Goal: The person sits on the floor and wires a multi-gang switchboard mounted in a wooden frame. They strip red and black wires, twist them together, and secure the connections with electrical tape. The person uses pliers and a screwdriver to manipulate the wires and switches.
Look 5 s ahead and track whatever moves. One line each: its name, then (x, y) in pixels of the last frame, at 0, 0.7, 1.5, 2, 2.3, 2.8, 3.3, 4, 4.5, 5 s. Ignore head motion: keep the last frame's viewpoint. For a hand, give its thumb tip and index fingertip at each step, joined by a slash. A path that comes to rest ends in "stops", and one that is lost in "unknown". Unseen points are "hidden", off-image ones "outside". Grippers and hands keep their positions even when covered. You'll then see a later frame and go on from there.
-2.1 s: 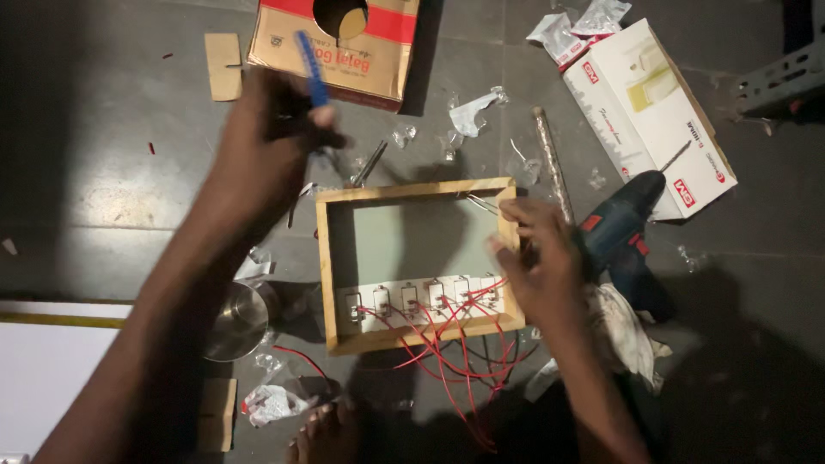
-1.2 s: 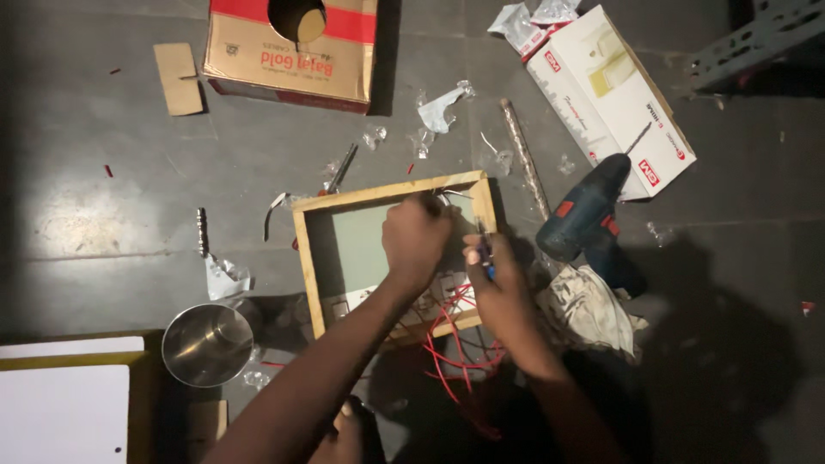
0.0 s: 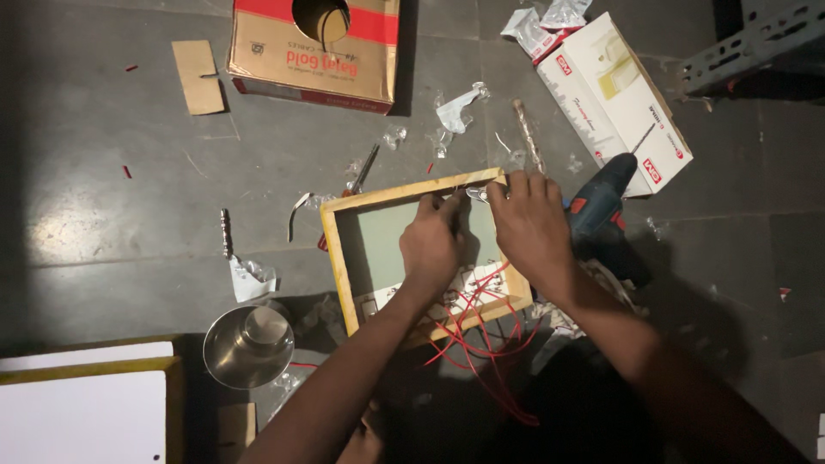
blue-handled wire stripper: (487, 195) (507, 192) (589, 188) (609, 185) (606, 199) hidden hidden hidden hidden hidden
red wire: (483, 284) (483, 284) (529, 253) (556, 245) (531, 209) (502, 222) (486, 215) (476, 224) (490, 243) (489, 248)
short white wire: (467, 189) (465, 189) (477, 197) (477, 197) (477, 197) (478, 199) (475, 202) (485, 204) stops
left hand: (456, 226)/(460, 192) (456, 225)/(459, 195) (485, 294)/(472, 292) (524, 287)/(518, 257) (510, 216)/(511, 216) (479, 229)/(472, 227) (477, 206)/(481, 209) (473, 210)/(483, 210) (478, 220)/(488, 208) (476, 223)/(485, 210)
right hand: (504, 208)/(501, 198) (517, 210)/(509, 189) (566, 203)/(607, 162) (578, 194)/(611, 160) (576, 197)/(584, 188) (492, 207)/(509, 200) (480, 212)/(490, 207) (492, 202)/(493, 194) (502, 203)/(502, 199) (511, 221)/(505, 215)

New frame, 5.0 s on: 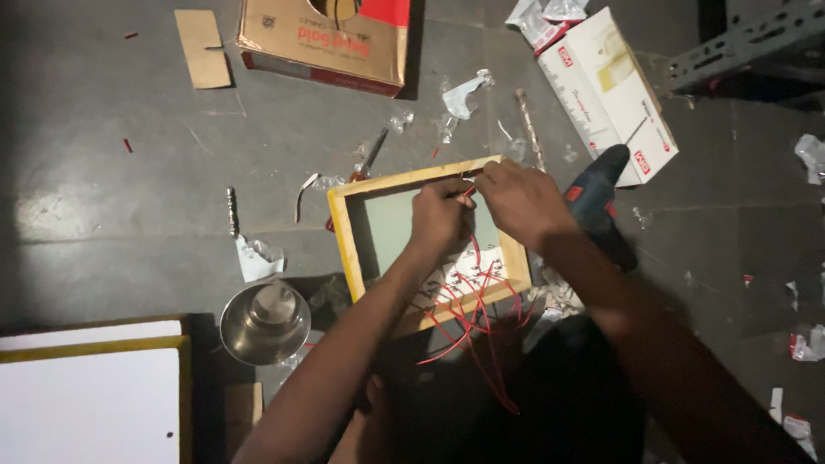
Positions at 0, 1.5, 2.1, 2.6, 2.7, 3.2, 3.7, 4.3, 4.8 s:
red wire: (472, 222) (472, 208) (467, 197) (468, 210) (467, 199) (465, 202) (468, 199) (472, 201) (470, 209)
right hand: (493, 198)/(488, 192) (484, 191)/(486, 188) (486, 200)/(487, 184) (471, 183)/(466, 193) (488, 192)/(497, 169) (481, 179)/(474, 187) (482, 199)/(482, 187) (490, 198)/(490, 175) (496, 167)/(501, 176)

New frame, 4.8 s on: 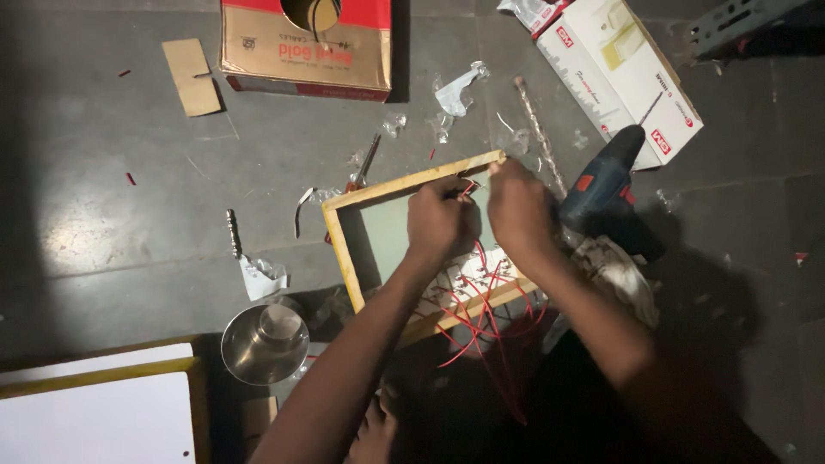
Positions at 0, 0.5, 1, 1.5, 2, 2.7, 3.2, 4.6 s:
left hand: (457, 197)/(466, 181) (456, 198)/(468, 184) (460, 197)/(468, 185) (469, 197)/(470, 185) (458, 199)/(468, 184) (451, 206)/(468, 198) (467, 201)/(473, 189) (457, 200)/(464, 192)
right hand: (495, 167)/(501, 176) (489, 185)/(493, 181) (484, 191)/(491, 183) (497, 192)/(500, 176) (484, 183)/(482, 194) (470, 177)/(469, 188) (490, 192)/(494, 192) (480, 184)/(482, 194)

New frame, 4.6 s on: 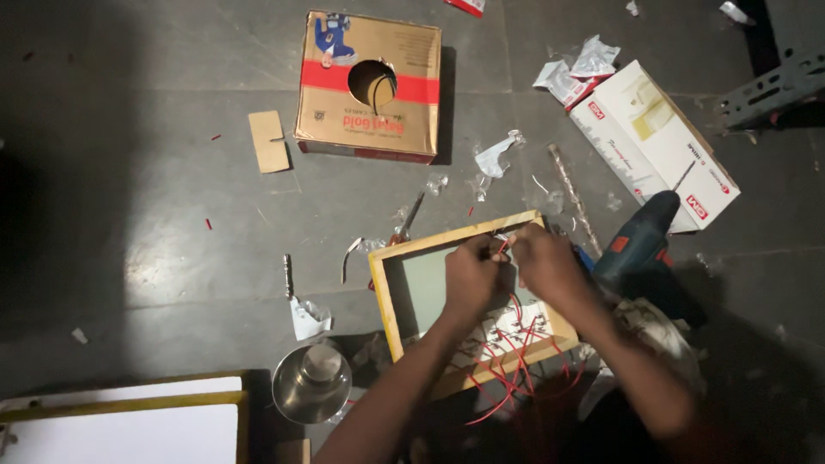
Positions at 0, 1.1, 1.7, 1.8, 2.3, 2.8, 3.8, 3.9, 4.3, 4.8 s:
black electrical tape roll: hidden outside outside outside (384, 158) (520, 210) (559, 236) (532, 235) (545, 250) (526, 189)
red wire: (507, 273) (510, 274) (504, 282) (503, 284) (498, 291) stops
left hand: (491, 256)/(498, 248) (346, 179)/(348, 173) (200, 95)/(174, 98) (202, 100)/(177, 106) (328, 191)/(345, 194) (487, 261)/(480, 244) (516, 276)/(524, 259) (487, 249)/(502, 257) (496, 240)/(523, 251) (517, 243)/(433, 185)
right hand: (513, 240)/(516, 249) (518, 255)/(518, 254) outside outside (414, 223)/(421, 191) (508, 258)/(511, 213) (540, 245)/(560, 235) (546, 246)/(564, 219) (538, 253)/(562, 214) (564, 262)/(572, 237)

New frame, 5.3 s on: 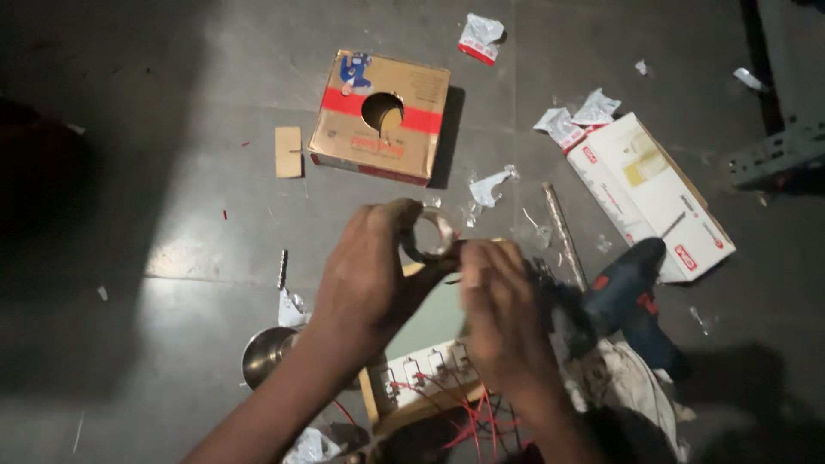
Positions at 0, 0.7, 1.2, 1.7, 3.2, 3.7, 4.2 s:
black electrical tape roll: (429, 235) hidden hidden hidden hidden hidden (425, 335)
red wire: (473, 303) (473, 303) (456, 283) (471, 286) (478, 293) stops
strip of black tape: (454, 264) (475, 272) (483, 276) (487, 278) (476, 273) (479, 279) (476, 269)
left hand: (445, 264)/(408, 208) (384, 175)/(377, 169) (445, 288)/(434, 291) (458, 269)/(469, 271) (475, 283)/(471, 263) (469, 290)/(474, 270) (470, 277)/(474, 275)
right hand: (482, 266)/(461, 266) (456, 292)/(444, 303) (493, 264)/(500, 240) (495, 275)/(520, 267) (476, 276)/(503, 255) (482, 261)/(482, 267) (481, 259)/(484, 262)

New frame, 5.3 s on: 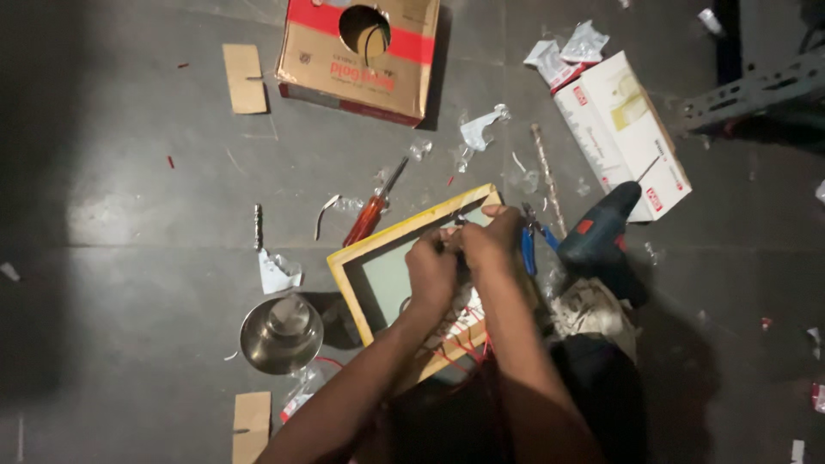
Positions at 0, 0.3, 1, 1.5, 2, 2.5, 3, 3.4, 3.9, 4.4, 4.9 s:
right hand: (463, 229)/(490, 208) (457, 227)/(479, 224) (463, 216)/(467, 220) (465, 227)/(491, 206) (456, 227)/(465, 209) (463, 216)/(466, 221) (459, 220)/(473, 214) (466, 227)/(480, 213) (480, 218)/(487, 219) (457, 212)/(467, 218) (461, 223)/(461, 233)

